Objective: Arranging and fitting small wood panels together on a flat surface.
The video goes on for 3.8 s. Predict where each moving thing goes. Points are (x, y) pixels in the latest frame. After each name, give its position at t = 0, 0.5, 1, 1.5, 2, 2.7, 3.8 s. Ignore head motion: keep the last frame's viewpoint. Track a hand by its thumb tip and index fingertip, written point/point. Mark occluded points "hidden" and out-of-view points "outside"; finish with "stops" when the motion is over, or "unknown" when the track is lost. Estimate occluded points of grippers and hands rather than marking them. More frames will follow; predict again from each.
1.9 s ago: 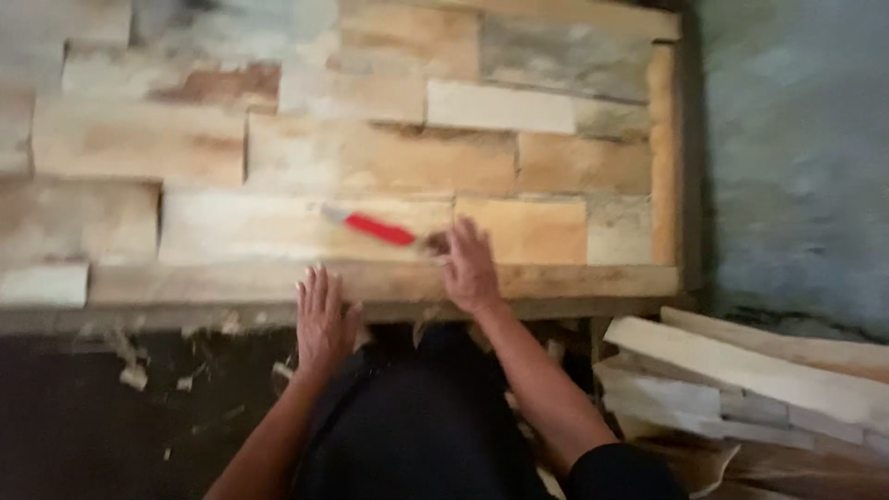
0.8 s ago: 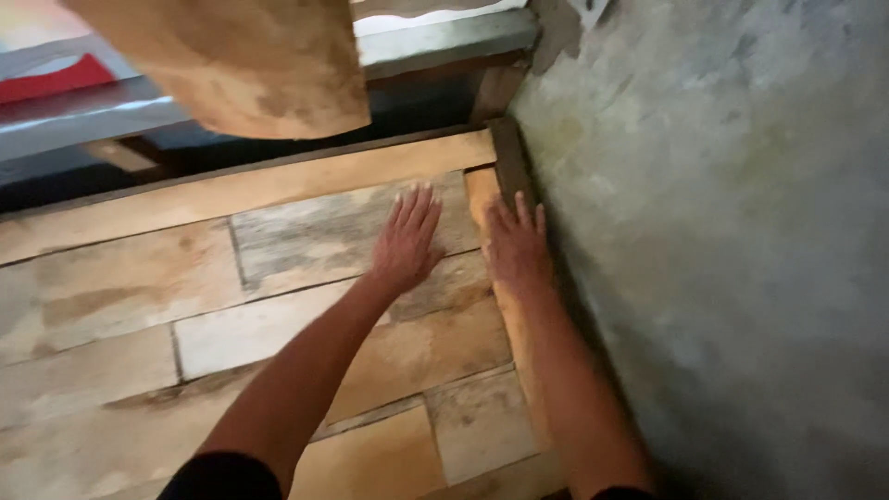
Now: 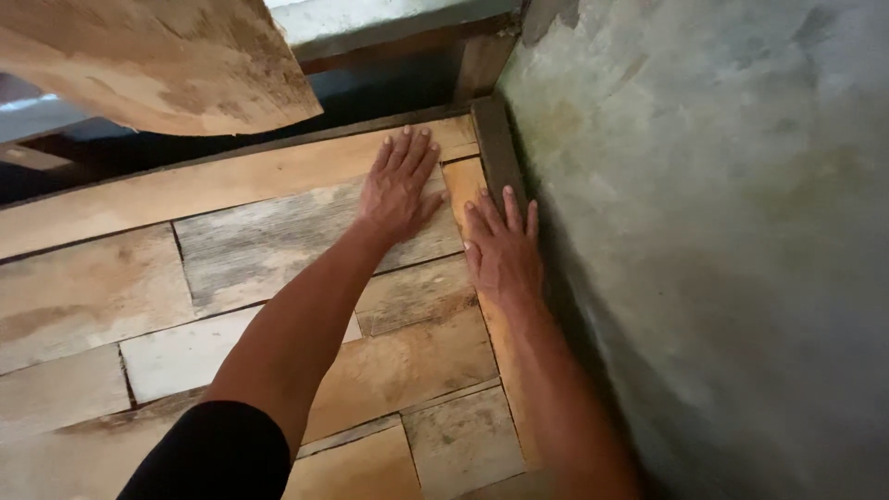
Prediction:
narrow orange wood strip: (497, 314) (497, 314) (501, 312) (501, 313) (502, 314) (505, 309) (499, 269)
left hand: (443, 195)/(433, 142) (444, 202)/(447, 151) (456, 203)/(453, 158) (456, 213)/(452, 169) (457, 217)/(452, 172) (458, 213)/(451, 169) (449, 183)/(429, 149)
right hand: (470, 244)/(470, 205) (468, 242)/(472, 204) (483, 251)/(482, 225) (500, 348)/(529, 321) (491, 345)/(511, 321) (495, 344)/(507, 321) (485, 358)/(538, 329)

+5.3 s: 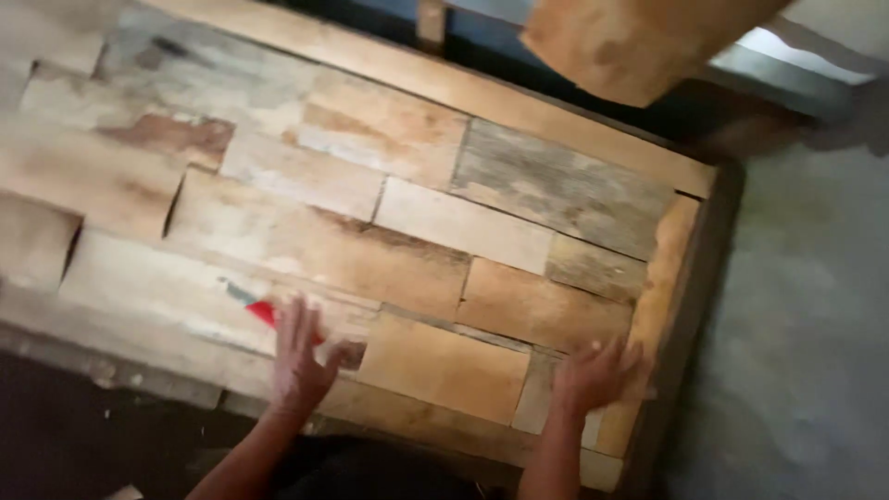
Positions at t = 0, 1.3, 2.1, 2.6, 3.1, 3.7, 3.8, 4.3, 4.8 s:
left hand: (347, 342)/(312, 303) (236, 333)/(190, 323) (241, 333)/(194, 322) (243, 330)/(194, 321) (254, 327)/(196, 316) (258, 329)/(198, 319) (257, 330)/(197, 321) (262, 330)/(199, 322) (257, 334)/(193, 328)
right hand: (593, 337)/(608, 330) (540, 150)/(572, 118) (383, 166)/(402, 118) (344, 163)/(358, 114) (325, 112)/(347, 62) (257, 184)/(246, 123) (238, 161)/(236, 103) (223, 195)/(217, 137) (210, 298)/(195, 247)

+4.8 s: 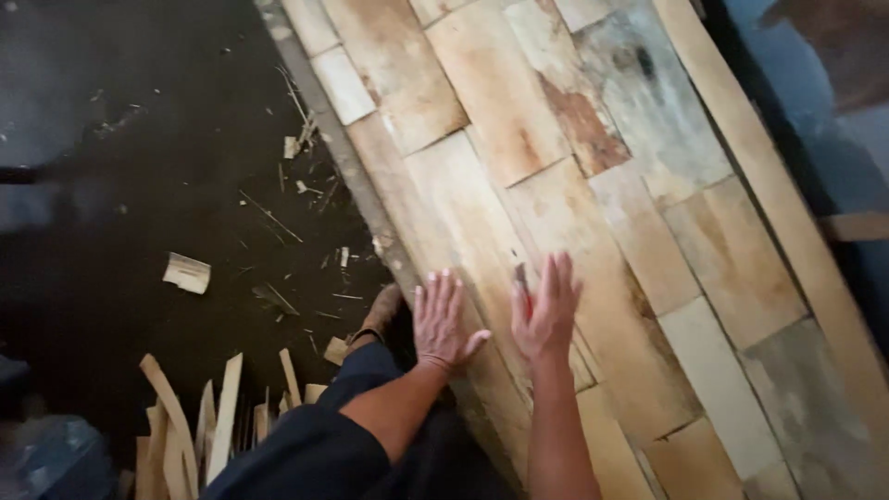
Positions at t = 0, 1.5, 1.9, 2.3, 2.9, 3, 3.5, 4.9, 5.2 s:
left hand: (492, 331)/(455, 280) (387, 330)/(417, 284) (429, 272)/(433, 211) (444, 266)/(443, 204) (413, 370)/(447, 323) (416, 375)/(451, 328) (435, 387)/(464, 341) (442, 459)/(484, 429) (458, 458)/(491, 427)
right hand: (512, 290)/(548, 255) (448, 364)/(491, 352) (445, 365)/(489, 353) (443, 366)/(488, 358) (436, 367)/(474, 352) (434, 368)/(472, 353) (446, 396)/(483, 389) outside (528, 495)/outside

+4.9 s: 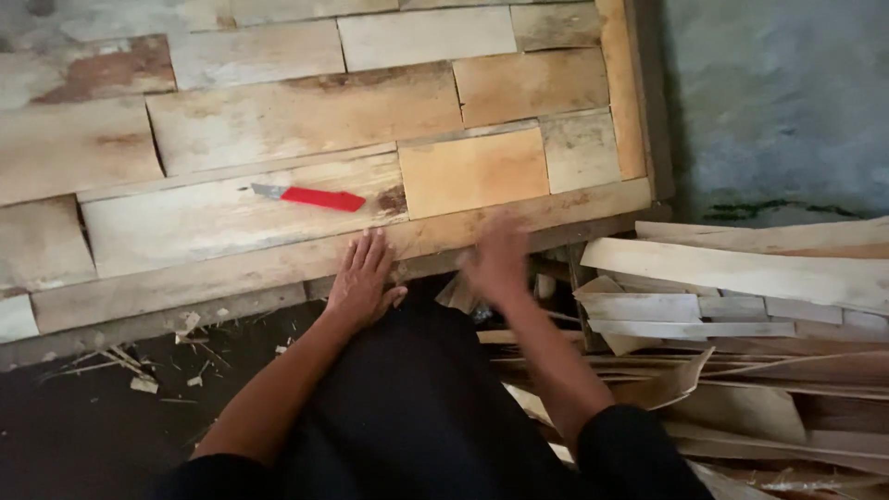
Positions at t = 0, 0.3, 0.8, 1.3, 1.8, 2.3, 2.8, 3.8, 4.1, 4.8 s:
left hand: (406, 291)/(390, 245) (417, 275)/(400, 238) (427, 275)/(416, 227) (388, 254)/(374, 203) (360, 263)/(329, 217) (368, 263)/(337, 221) (360, 258)/(334, 219) (356, 254)/(331, 215) stops
right hand: (463, 259)/(484, 223) (466, 216)/(484, 179) (417, 218)/(420, 175) (462, 202)/(491, 165) (435, 187)/(467, 149) (402, 170)/(424, 124) (359, 188)/(374, 129) (351, 160)/(342, 104) (338, 163)/(331, 110) (329, 129)/(345, 78)

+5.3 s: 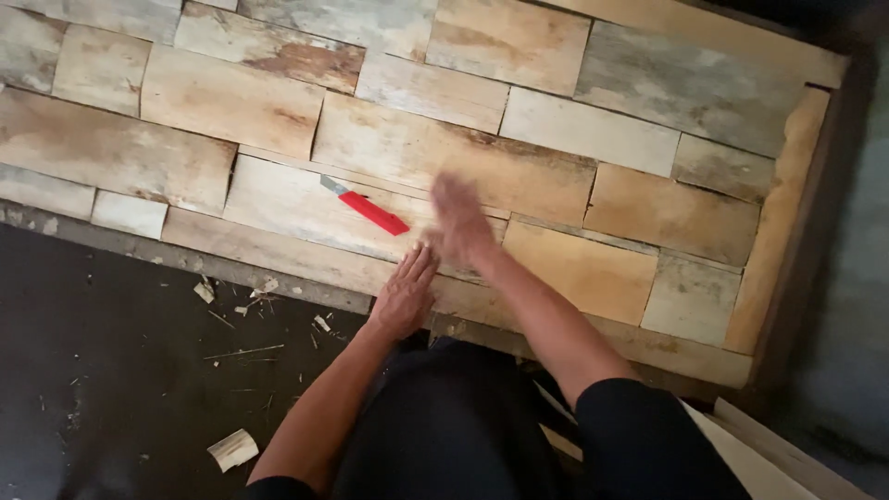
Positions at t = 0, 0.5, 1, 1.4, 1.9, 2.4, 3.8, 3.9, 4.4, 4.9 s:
red utility knife: (367, 207) (367, 207) (367, 205) (332, 202) (288, 191) stops
left hand: (433, 296)/(436, 256) (426, 290)/(427, 267) (379, 241)/(395, 223) (332, 230)/(354, 220) (313, 237)/(331, 219) (367, 286)/(371, 249) (365, 274)/(363, 236) (368, 268)/(361, 229) (362, 265)/(358, 228) (372, 273)/(365, 230)
right hand: (419, 225)/(438, 174) (417, 242)/(430, 193) (436, 252)/(467, 214) (439, 260)/(478, 233) (412, 266)/(449, 233) (439, 256)/(471, 232) (414, 265)/(455, 240) (403, 268)/(437, 235) (398, 176)/(414, 127) (371, 162)/(368, 100)

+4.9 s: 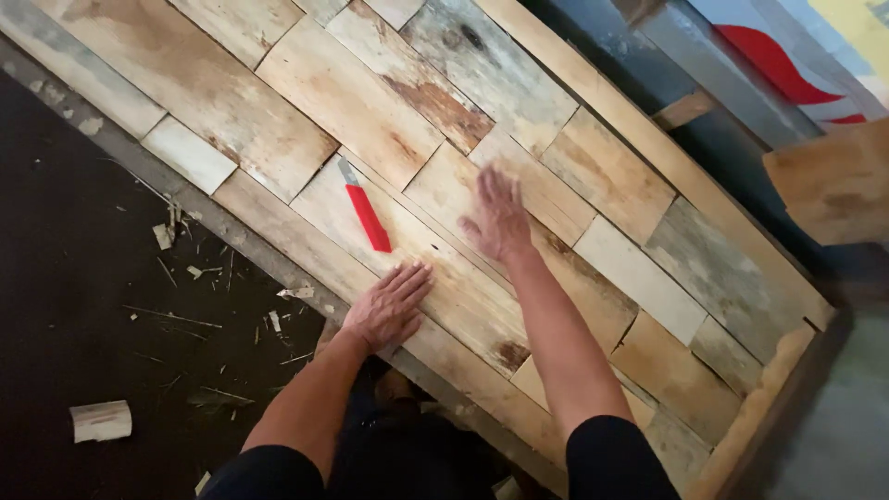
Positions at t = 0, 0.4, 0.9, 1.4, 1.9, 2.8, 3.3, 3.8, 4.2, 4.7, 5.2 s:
left hand: (420, 320)/(430, 278) (420, 321)/(431, 279) (420, 315)/(429, 278) (421, 314)/(426, 268) (422, 305)/(422, 261) (414, 292)/(418, 255) (410, 300)/(421, 261) (413, 301)/(424, 269) (410, 324)/(410, 289) stops
right hand: (458, 221)/(482, 170) (462, 266)/(476, 213) (449, 329)/(453, 270) (432, 291)/(464, 253) (434, 302)/(458, 263) (416, 301)/(435, 252) (458, 322)/(502, 297) (444, 321)/(471, 273) (461, 325)/(481, 269) (454, 338)/(470, 284) (446, 362)/(471, 322)

